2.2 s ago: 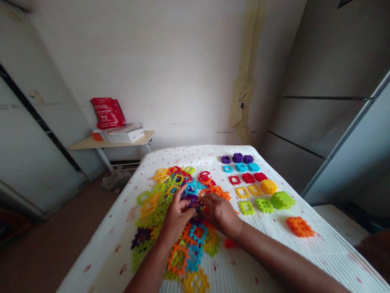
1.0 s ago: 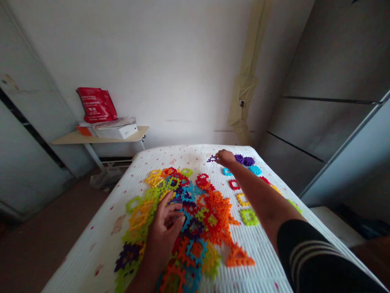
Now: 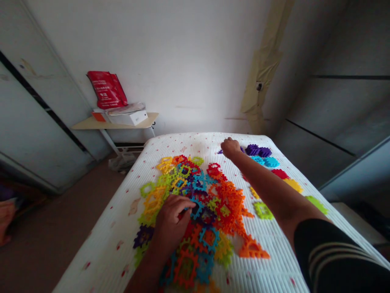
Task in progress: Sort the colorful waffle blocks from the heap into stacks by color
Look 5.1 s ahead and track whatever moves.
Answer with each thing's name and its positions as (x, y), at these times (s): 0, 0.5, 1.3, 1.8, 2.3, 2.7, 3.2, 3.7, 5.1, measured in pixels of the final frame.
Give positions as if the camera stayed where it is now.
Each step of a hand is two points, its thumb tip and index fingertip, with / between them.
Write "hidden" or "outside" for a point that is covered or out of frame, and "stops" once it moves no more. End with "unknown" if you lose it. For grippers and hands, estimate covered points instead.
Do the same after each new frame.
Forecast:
purple square waffle block: hidden (208, 217) (199, 195) (196, 206) (201, 210) (205, 209) (234, 151) (239, 149) (242, 150)
left hand: (189, 209)/(195, 207) (211, 227)/(209, 224) (193, 203)/(190, 194) (188, 201)/(186, 190) (197, 207)/(193, 194) (203, 213)/(192, 190) (191, 204)/(189, 197) (191, 205)/(190, 200) (194, 207)/(201, 207)
right hand: (221, 151)/(223, 149) (234, 176)/(233, 174) (211, 207)/(208, 193) (209, 211)/(204, 207) (212, 220)/(201, 203) (215, 230)/(200, 209) (237, 158)/(236, 148) (242, 152)/(241, 144) (232, 196)/(232, 198)

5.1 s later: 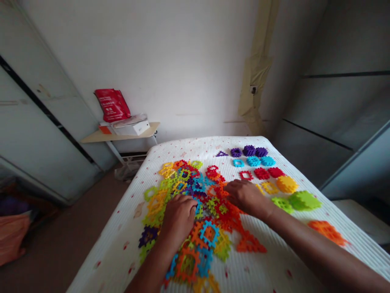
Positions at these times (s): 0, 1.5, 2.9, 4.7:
purple triangular waffle block: hidden (197, 191) (197, 196) (219, 153)
left hand: (193, 206)/(200, 206) (194, 185)/(197, 182) (192, 198)/(188, 194) (182, 204)/(183, 203)
right hand: (228, 195)/(229, 196) (235, 213)/(238, 219) (235, 206)/(231, 207) (219, 155)/(220, 152)

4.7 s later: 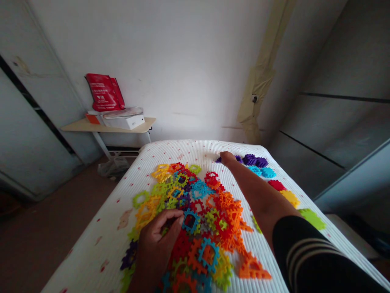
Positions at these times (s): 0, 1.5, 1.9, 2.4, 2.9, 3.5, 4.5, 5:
purple square waffle block: (184, 199) (191, 196) (202, 199) (206, 198) (237, 158) (235, 159) (240, 159) (244, 159)
left hand: (182, 219)/(182, 216) (186, 193)/(184, 196) (196, 204)/(190, 204) (197, 209)/(192, 205) (184, 213)/(181, 211) (182, 212)/(178, 212) (184, 198)/(186, 197) (189, 191)/(183, 189)
right hand: (219, 161)/(220, 158) (236, 224)/(233, 229) (222, 213)/(218, 198) (209, 202)/(204, 183) (241, 161)/(235, 154) (240, 163)/(234, 156) (232, 165)/(225, 155) (235, 236)/(234, 239)

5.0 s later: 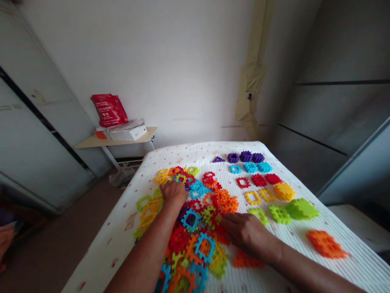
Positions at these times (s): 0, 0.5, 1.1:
left hand: (187, 192)/(182, 190) (186, 190)/(184, 185) (191, 198)/(192, 184)
right hand: (228, 228)/(227, 231) (226, 227)/(221, 225) (217, 206)/(211, 204)

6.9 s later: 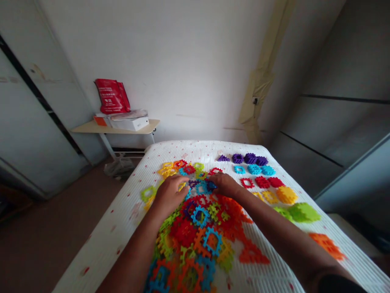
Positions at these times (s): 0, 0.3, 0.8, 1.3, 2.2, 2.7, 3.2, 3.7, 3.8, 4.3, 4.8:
purple square waffle block: (204, 184) (232, 157) hidden hidden (239, 157) stops
purple triangular waffle block: hidden (193, 183) (193, 183) (193, 183) (195, 172) (197, 167) (222, 155) (222, 157) stops
left hand: (187, 186)/(190, 181) (192, 197)/(193, 186) (192, 198)/(193, 189) (192, 198)/(193, 189) (192, 199)/(192, 193) stops
right hand: (215, 191)/(209, 183) (233, 163)/(228, 154) unknown

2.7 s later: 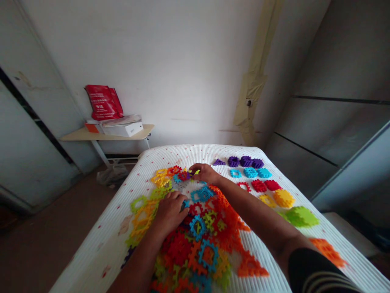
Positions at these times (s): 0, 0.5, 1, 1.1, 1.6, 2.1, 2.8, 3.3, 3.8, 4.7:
purple triangular waffle block: (191, 173) (218, 159) (218, 161) stops
purple waffle block: hidden hidden hidden hidden hidden hidden (185, 220) (187, 216) (188, 212) (185, 208)
left hand: (187, 209)/(188, 201) (187, 208)/(188, 202) (188, 209)/(188, 202) (188, 209)/(188, 202) (188, 209)/(188, 201) (186, 208)/(188, 202) (175, 200)/(181, 200) (185, 222)/(179, 222) (182, 218)/(181, 217) (177, 215)/(181, 205)
right hand: (194, 176)/(191, 170) (221, 162)/(218, 156) (221, 163)/(219, 158) (221, 163)/(219, 158) (221, 164)/(218, 160) (218, 179)/(213, 171) (251, 283)/(244, 284) (251, 287)/(245, 285) stops

